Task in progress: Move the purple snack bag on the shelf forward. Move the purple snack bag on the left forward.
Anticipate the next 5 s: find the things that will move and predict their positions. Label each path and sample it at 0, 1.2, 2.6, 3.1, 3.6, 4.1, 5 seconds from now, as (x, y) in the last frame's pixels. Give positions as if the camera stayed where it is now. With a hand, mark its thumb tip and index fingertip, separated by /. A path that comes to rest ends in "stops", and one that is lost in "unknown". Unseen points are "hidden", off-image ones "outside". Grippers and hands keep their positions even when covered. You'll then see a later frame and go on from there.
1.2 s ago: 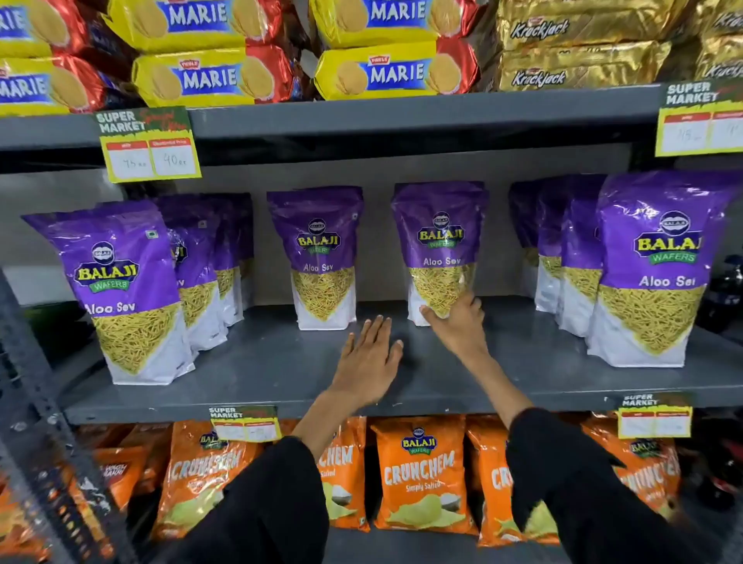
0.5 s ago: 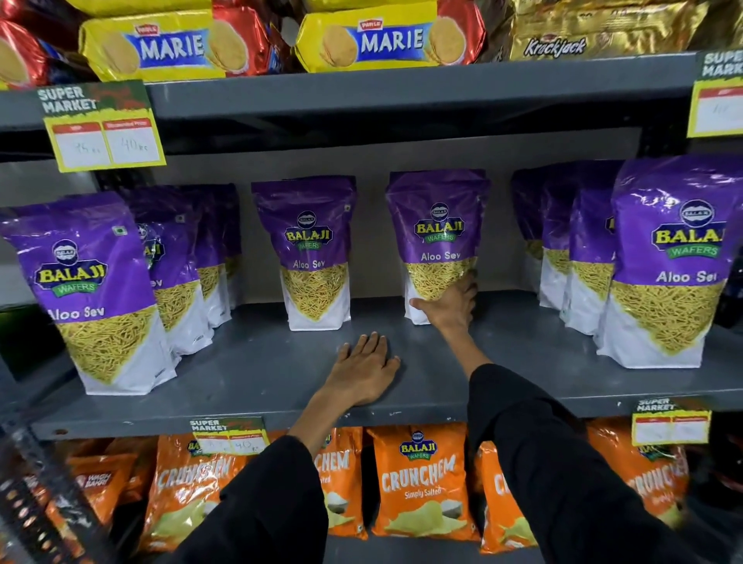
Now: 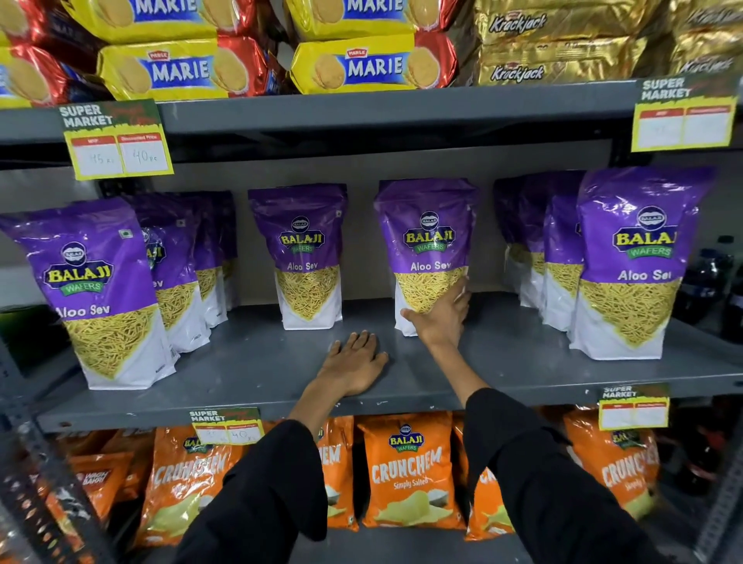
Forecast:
purple Aloo Sev snack bag: (427, 256) (452, 281) (436, 271) stops
purple Aloo Sev snack bag: (303, 256) (303, 256) (303, 256) (303, 256) (303, 256) (304, 255) (294, 270)
left hand: (384, 352)/(371, 332) (384, 355)/(373, 336) (380, 358)/(372, 337) (371, 355)/(363, 337) (249, 358)/(252, 350) (246, 362)/(248, 343) (244, 362)/(246, 342)
right hand: (401, 314)/(468, 281) (412, 352)/(500, 312) (405, 351)/(476, 305) (405, 343)/(469, 311) (274, 315)/(321, 289) (269, 311)/(333, 288) (262, 341)/(329, 305)

